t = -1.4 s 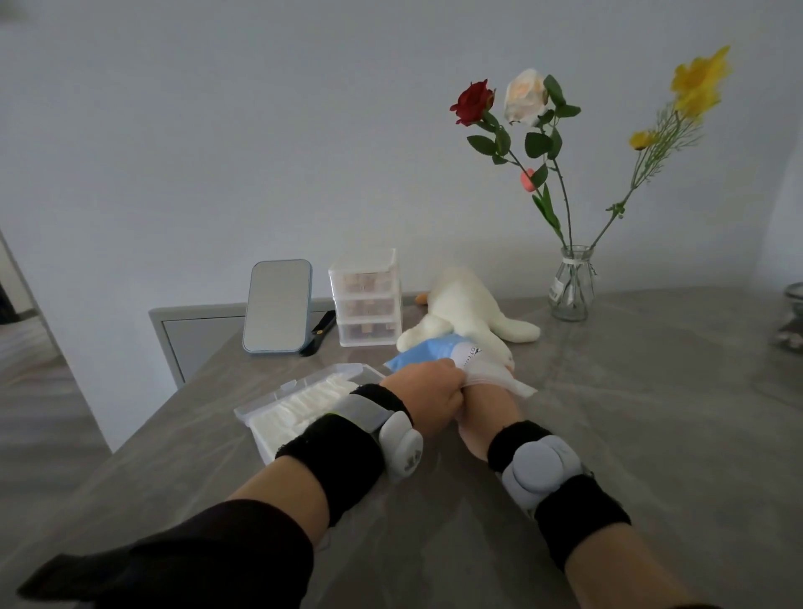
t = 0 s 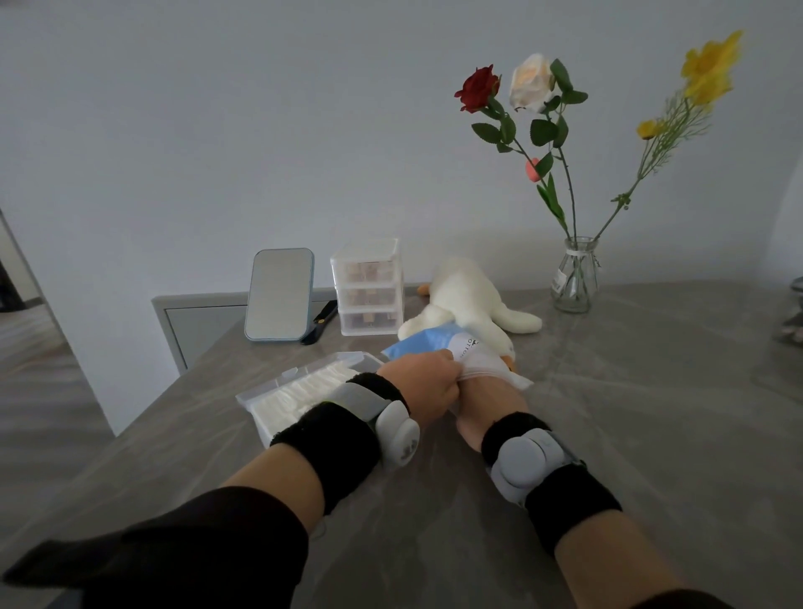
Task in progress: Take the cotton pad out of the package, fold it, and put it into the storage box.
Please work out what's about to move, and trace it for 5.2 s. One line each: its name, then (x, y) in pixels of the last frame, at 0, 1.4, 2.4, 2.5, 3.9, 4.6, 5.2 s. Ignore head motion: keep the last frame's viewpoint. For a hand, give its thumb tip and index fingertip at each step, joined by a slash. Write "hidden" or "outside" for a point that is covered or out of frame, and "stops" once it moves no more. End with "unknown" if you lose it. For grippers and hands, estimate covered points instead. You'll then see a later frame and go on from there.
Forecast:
blue and white plastic package: (454, 348) (439, 361) (411, 343) stops
white cotton pad: hidden (457, 354) (460, 347) (464, 342) (435, 324) (365, 336) (346, 357)
left hand: (455, 375)/(443, 384) (427, 353)/(416, 366) (458, 340)/(459, 344) (463, 343)/(461, 348) (337, 341)/(349, 354) (352, 368)/(344, 354) (348, 365)/(340, 354)
right hand: (458, 393)/(462, 377) (486, 340)/(475, 319) (463, 315)/(470, 309) (456, 320)/(457, 325) (433, 322)/(437, 330) (367, 335)/(376, 345) (358, 352)/(363, 356)

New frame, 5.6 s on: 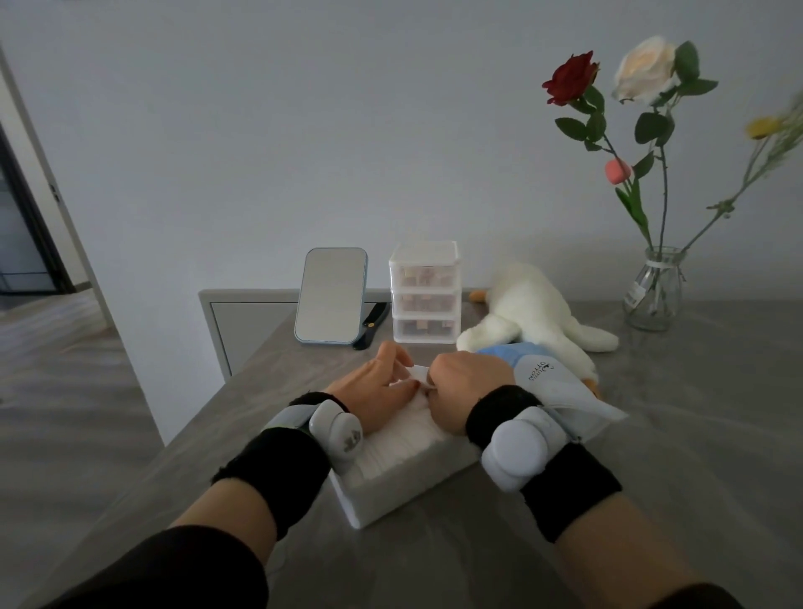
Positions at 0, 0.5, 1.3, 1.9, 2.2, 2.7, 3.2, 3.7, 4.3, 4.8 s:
left hand: (416, 381)/(407, 369) (406, 385)/(429, 388) (399, 392)/(409, 379) (408, 386)/(430, 384) (406, 381)/(423, 371) (407, 380)/(425, 383) (432, 369)/(447, 376) (468, 369)/(464, 400) (462, 370)/(460, 374) (480, 373)/(485, 351)
right hand: (431, 382)/(436, 389) (431, 365)/(437, 364) (437, 390)/(435, 400) (433, 383)/(433, 394) (419, 377)/(440, 393) (450, 379)/(438, 382) (478, 355)/(460, 357) (472, 383)/(475, 392) (506, 358)/(489, 359) (600, 413)/(582, 429)

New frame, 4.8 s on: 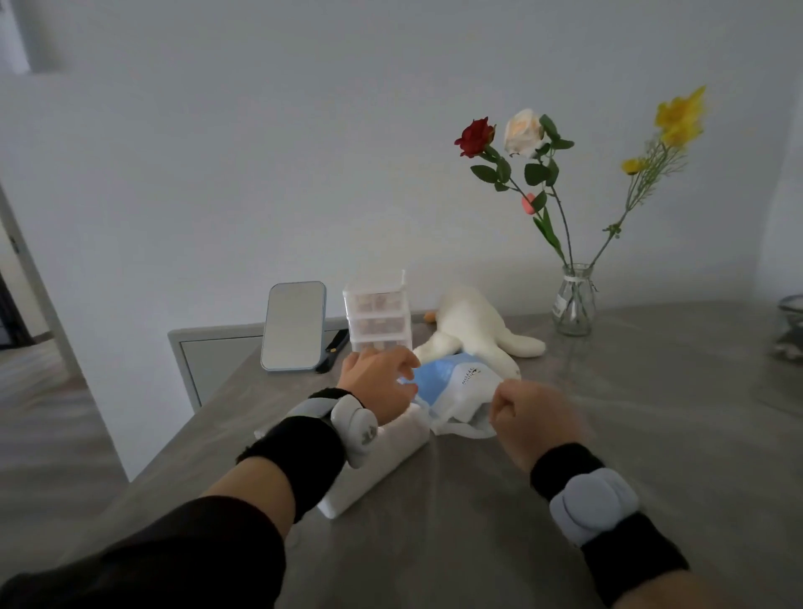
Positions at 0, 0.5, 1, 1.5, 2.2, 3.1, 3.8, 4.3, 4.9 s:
blue and white plastic package: (457, 390) (475, 373) (476, 368) (477, 367) (479, 390) (446, 403) stops
white cotton pad: hidden hidden hidden (488, 381) (501, 359) (476, 373) (465, 373) (470, 365) (386, 338)
left hand: (414, 380)/(418, 361) (456, 383)/(437, 400) (467, 380)/(463, 398) (463, 376)/(460, 392) (470, 398)/(465, 396) (469, 362)/(465, 366) (450, 359)/(447, 365) (371, 350)/(381, 364) (357, 395)/(385, 382)
right hand: (503, 401)/(494, 417) (504, 422)/(488, 392) (475, 409)/(462, 404) (489, 390)/(490, 387) (515, 360)/(536, 356) (477, 371)/(482, 386) (471, 376)/(473, 385) (482, 368)/(479, 377) (396, 333)/(399, 336)

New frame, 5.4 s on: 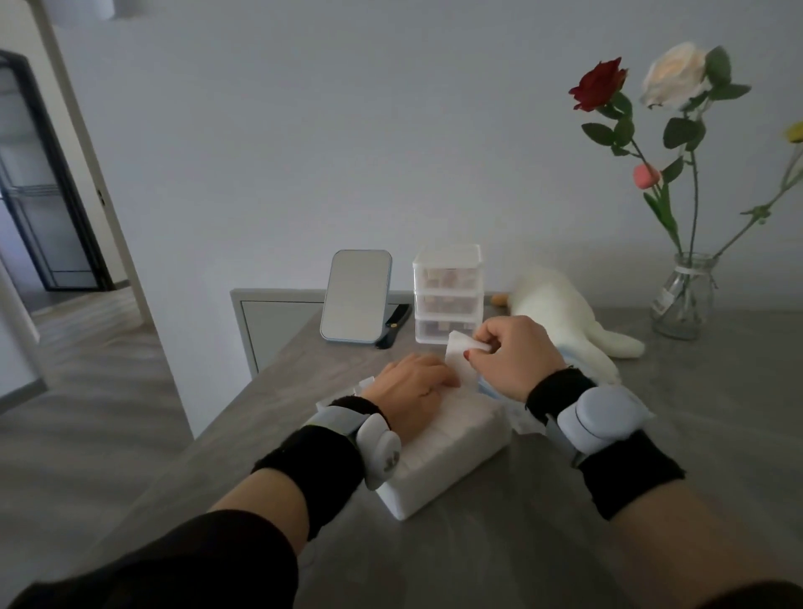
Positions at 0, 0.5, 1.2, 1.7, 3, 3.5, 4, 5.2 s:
blue and white plastic package: (527, 404) (527, 404) (527, 404) (527, 404) (527, 404) (527, 404) (527, 404) (549, 366)
white cotton pad: (464, 354) (461, 365) (454, 379) (445, 380) (445, 378) (451, 376) hidden hidden
left hand: (432, 388)/(458, 386) (431, 389)/(458, 387) (430, 392)/(452, 389) (424, 392)/(443, 358) (430, 393)/(440, 367) (431, 395)/(451, 364) (455, 389)/(466, 372) (543, 383)/(531, 388)
right hand: (470, 352)/(475, 356) (463, 361)/(467, 365) (460, 388)/(463, 393) (460, 390)/(458, 392) (449, 382)/(453, 390) (458, 381)/(461, 371) (491, 363)/(477, 369) (599, 401)/(587, 371)

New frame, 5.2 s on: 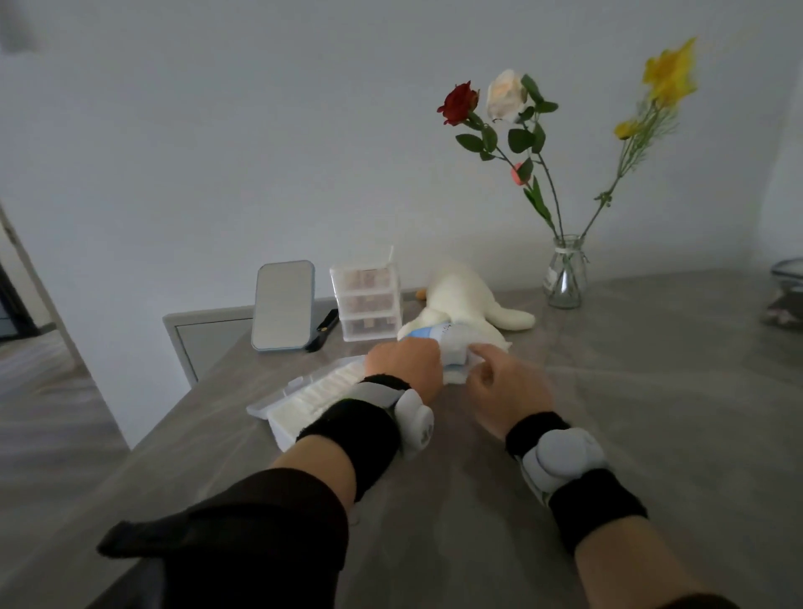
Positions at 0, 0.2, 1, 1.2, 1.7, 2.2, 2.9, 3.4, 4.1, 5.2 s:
blue and white plastic package: (452, 345) (460, 344) (470, 351) (466, 346) (464, 348) (465, 350) (467, 352) (460, 347) (452, 386) (452, 386)
white cotton pad: hidden hidden hidden hidden hidden hidden hidden (475, 349) (466, 317) (471, 324)
left hand: (433, 357)/(426, 364) (432, 336)/(426, 350) (479, 365)/(480, 348) (477, 375)/(473, 381) (479, 382)/(476, 390) (471, 370)/(472, 358) (473, 372)/(475, 364) (449, 346)/(439, 367) (466, 374)/(478, 327) (468, 305)/(474, 312)
right hand: (474, 365)/(468, 343) (482, 360)/(482, 311) (479, 382)/(464, 392) (482, 382)/(468, 394) (476, 380)/(465, 395) (481, 389)/(466, 397) (478, 390)/(474, 395) (483, 357)/(483, 352) (484, 324)/(492, 311) (465, 327)/(463, 328)

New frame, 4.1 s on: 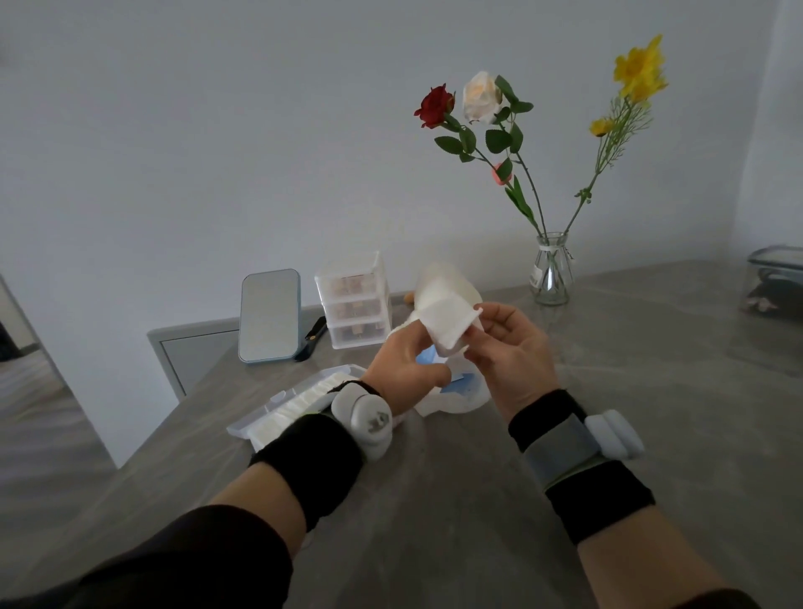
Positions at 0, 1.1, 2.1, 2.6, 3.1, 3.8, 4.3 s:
white cotton pad: (447, 319) (451, 326) (438, 334) (439, 340) (444, 330) (383, 341) (381, 348)
left hand: (449, 376)/(459, 329) (447, 307)/(454, 313) (391, 291)/(426, 316) (433, 312)/(434, 339) (340, 301)/(352, 327) (361, 381)/(381, 367) (383, 362)/(379, 386)
right hand: (465, 325)/(472, 312) (446, 329)/(445, 330) (459, 330)/(448, 332) (448, 325)/(446, 338) (459, 323)/(458, 329) (393, 329)/(406, 337) (394, 354)/(399, 356)

